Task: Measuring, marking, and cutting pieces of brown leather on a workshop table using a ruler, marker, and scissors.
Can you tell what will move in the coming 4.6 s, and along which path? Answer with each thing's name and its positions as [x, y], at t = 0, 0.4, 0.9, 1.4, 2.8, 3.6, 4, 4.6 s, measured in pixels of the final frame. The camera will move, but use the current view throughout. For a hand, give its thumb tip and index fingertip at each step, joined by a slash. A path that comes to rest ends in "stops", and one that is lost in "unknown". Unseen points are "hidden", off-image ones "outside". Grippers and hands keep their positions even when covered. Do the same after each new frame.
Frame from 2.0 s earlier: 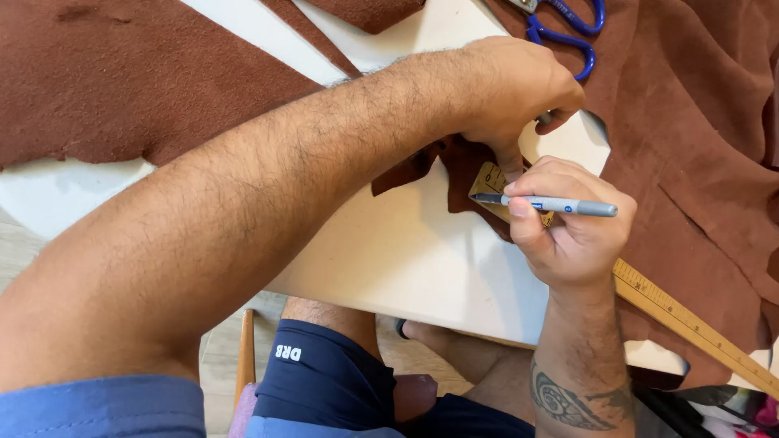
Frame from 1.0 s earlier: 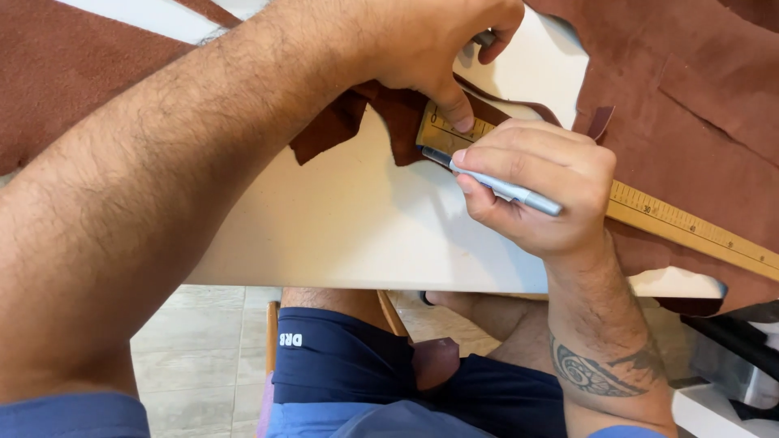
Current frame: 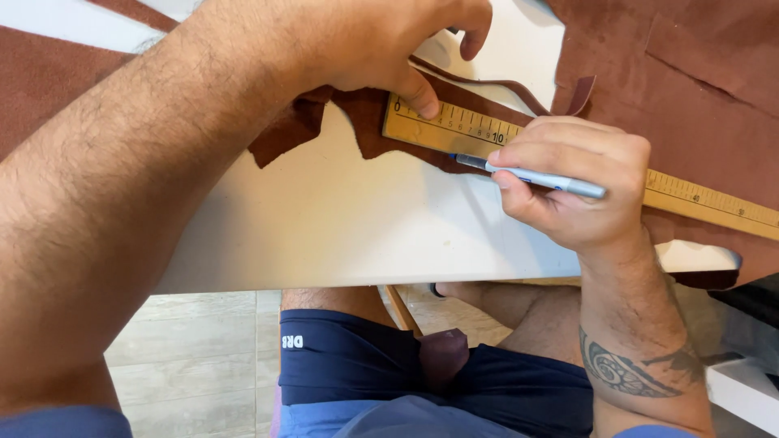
grey marker pen: [533, 176] [498, 174] [564, 179] [591, 186] [599, 187] [669, 205] [573, 187] [681, 202]
long wooden ruler: [651, 189] [640, 185] [684, 189] [713, 190] [740, 197] outside [771, 202] outside
left hand: [425, 107]/[455, 50] [431, 108]/[463, 106] [429, 103]/[456, 105] [423, 101]/[445, 113] [545, 98]/[546, 95] [549, 102]/[538, 97] [549, 100]/[543, 95] [550, 101]/[536, 97]
right hand: [491, 161]/[493, 163] [459, 166]/[460, 161] [520, 162]/[520, 165] [550, 167]/[549, 176] [577, 174]/[575, 181] [642, 187]/[644, 198] [561, 167]/[580, 184] [650, 194]/[648, 194]

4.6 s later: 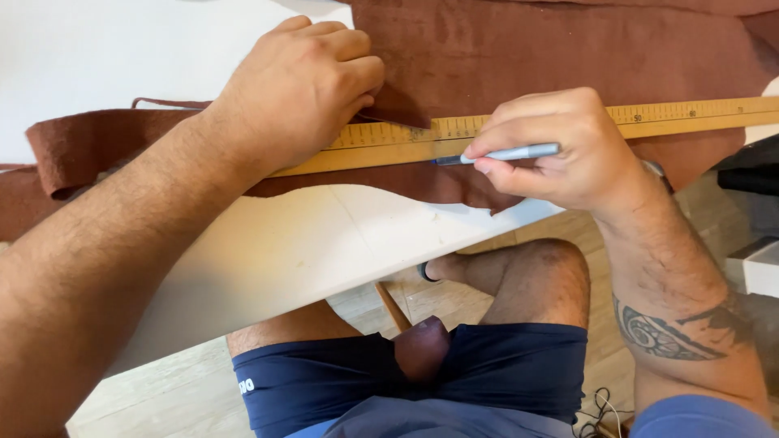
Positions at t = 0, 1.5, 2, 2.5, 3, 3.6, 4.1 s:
grey marker pen: [502, 155] [539, 148] [528, 159] [549, 156] [556, 153] [544, 159] [618, 143]
long wooden ruler: [633, 120] [663, 111] [655, 109] [657, 111] [659, 112] [660, 114] [602, 123]
left hand: [370, 90]/[353, 91] [469, 130]/[464, 127] [470, 133]/[461, 134] [465, 136]/[463, 135] [465, 136]/[462, 134] [461, 134]/[461, 135] [458, 131]/[459, 136]
right hand: [471, 156]/[471, 157] [515, 151]/[510, 152] [509, 154]/[498, 162] [529, 145]/[529, 158] [526, 158]/[527, 153] [525, 148]/[531, 156] [590, 148]/[587, 143]

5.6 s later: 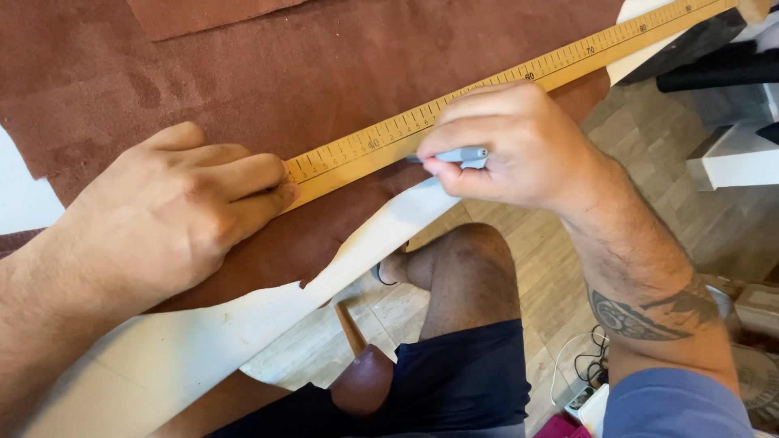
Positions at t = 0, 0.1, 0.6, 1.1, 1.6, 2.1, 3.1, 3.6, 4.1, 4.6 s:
grey marker pen: [453, 156] [432, 169] [515, 129] [520, 119] [541, 108] [586, 97] [586, 85] [568, 108] [582, 111] [669, 170]
long wooden ruler: [426, 123] [416, 128] [458, 113] [461, 115] [464, 110] [460, 111] [460, 110] [460, 110] [465, 106] [475, 69]
left hand: [261, 197]/[279, 192] [260, 197]/[279, 191] [265, 197]/[279, 195] [256, 198]/[280, 198] [273, 198]/[306, 182] [270, 194]/[292, 198] [261, 204]/[291, 193] [261, 202]/[292, 197] [272, 195]/[295, 194] [272, 156]/[269, 75]
right hand: [422, 159]/[421, 162] [403, 173]/[403, 172] [482, 128]/[483, 133] [488, 124]/[487, 122] [513, 117]/[513, 108] [557, 94]/[557, 97] [561, 79]/[559, 88] [555, 96]/[545, 105] [558, 102]/[548, 111] [662, 157]/[647, 160]

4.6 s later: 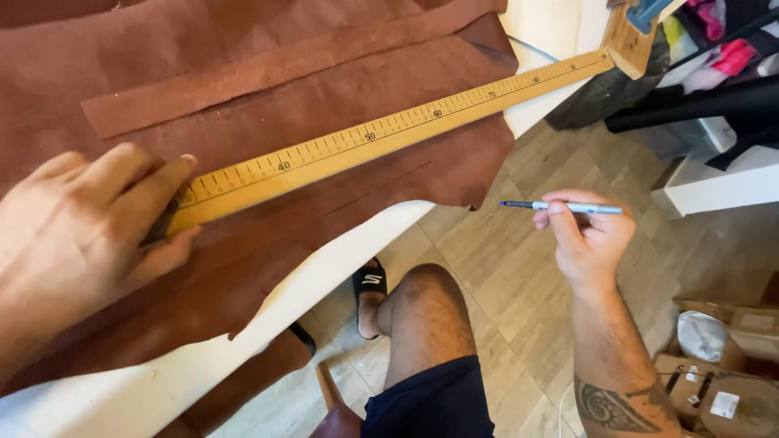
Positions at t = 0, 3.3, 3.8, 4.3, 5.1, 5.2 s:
grey marker pen: [562, 207] [476, 125] [472, 125] [552, 143] outside outside
long wooden ruler: [371, 140] hidden hidden hidden [285, 79] [285, 79]
right hand: [554, 197]/[545, 200] [465, 112]/[459, 130] [460, 113]/[454, 131] [554, 134]/[533, 142] outside outside

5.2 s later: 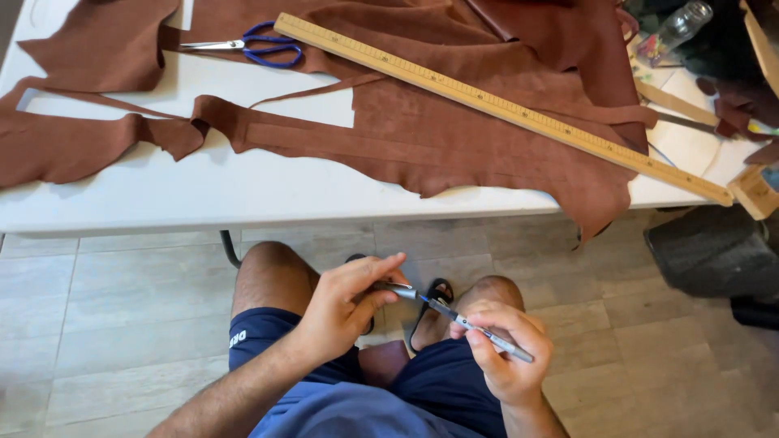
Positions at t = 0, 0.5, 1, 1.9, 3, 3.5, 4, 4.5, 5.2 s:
grey marker pen: [477, 328] [481, 355] [509, 119] [485, 47] stops
blue-handled scissors: [250, 45] [250, 45] [250, 45] [255, 44] [306, 279] [264, 242] [240, 195] [245, 197] [248, 200]
large brown leather hide: [487, 122] [487, 122] [487, 122] [487, 122] [487, 122] [456, 129] [453, 150] [451, 157] [447, 155]
brown leather offcut: [73, 146] [73, 146] [73, 146] [73, 146] [73, 146] [26, 169] [64, 167] [74, 167] [75, 167]
grey pen cap: [399, 291] [439, 351] hidden hidden hidden hidden hidden hidden hidden
left hand: [395, 293]/[405, 258] [433, 350]/[447, 332] [288, 133]/[290, 99] [212, 35]/[221, 46] [255, 134]/[252, 95] [242, 150]/[231, 145] [248, 163]/[242, 160] stops
right hand: [467, 328]/[466, 323] [464, 364]/[461, 354] [497, 130]/[505, 110] [419, 266]/[411, 258] [296, 308]/[301, 269] [256, 258]/[263, 265] [234, 212]/[245, 225] [241, 214]/[250, 225] [238, 220]/[253, 228]

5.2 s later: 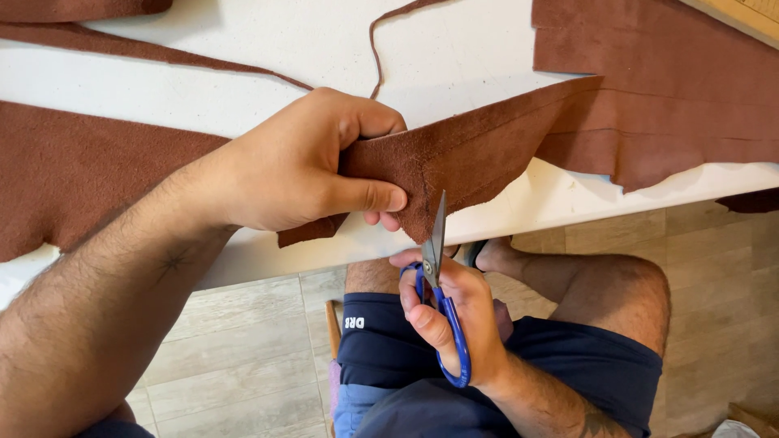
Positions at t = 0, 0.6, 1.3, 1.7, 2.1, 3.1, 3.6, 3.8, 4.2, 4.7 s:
blue-handled scissors: [435, 286] [438, 288] [437, 290] [438, 274] [433, 261] [583, 359] [755, 345] [738, 290] [778, 255] [775, 230]
large brown leather hide: [651, 97] [655, 95] [651, 95] [654, 94] [653, 91] [696, 42] [696, 42] outside outside outside
brown leather offcut: [79, 170] [82, 171] [76, 173] [73, 179] [56, 184] hidden hidden hidden hidden hidden
left hand: [405, 201]/[395, 196] [406, 207]/[389, 196] [406, 213]/[386, 197] [409, 218]/[415, 158] [398, 231]/[422, 65] unknown
right hand: [414, 310]/[394, 269] [419, 298]/[399, 278] [412, 294]/[403, 291] [414, 282]/[403, 276] [410, 272]/[393, 262] [569, 370]/[560, 348] [766, 341]/[720, 324] [748, 282]/[704, 275] outside/[738, 240] [777, 217]/[738, 229]

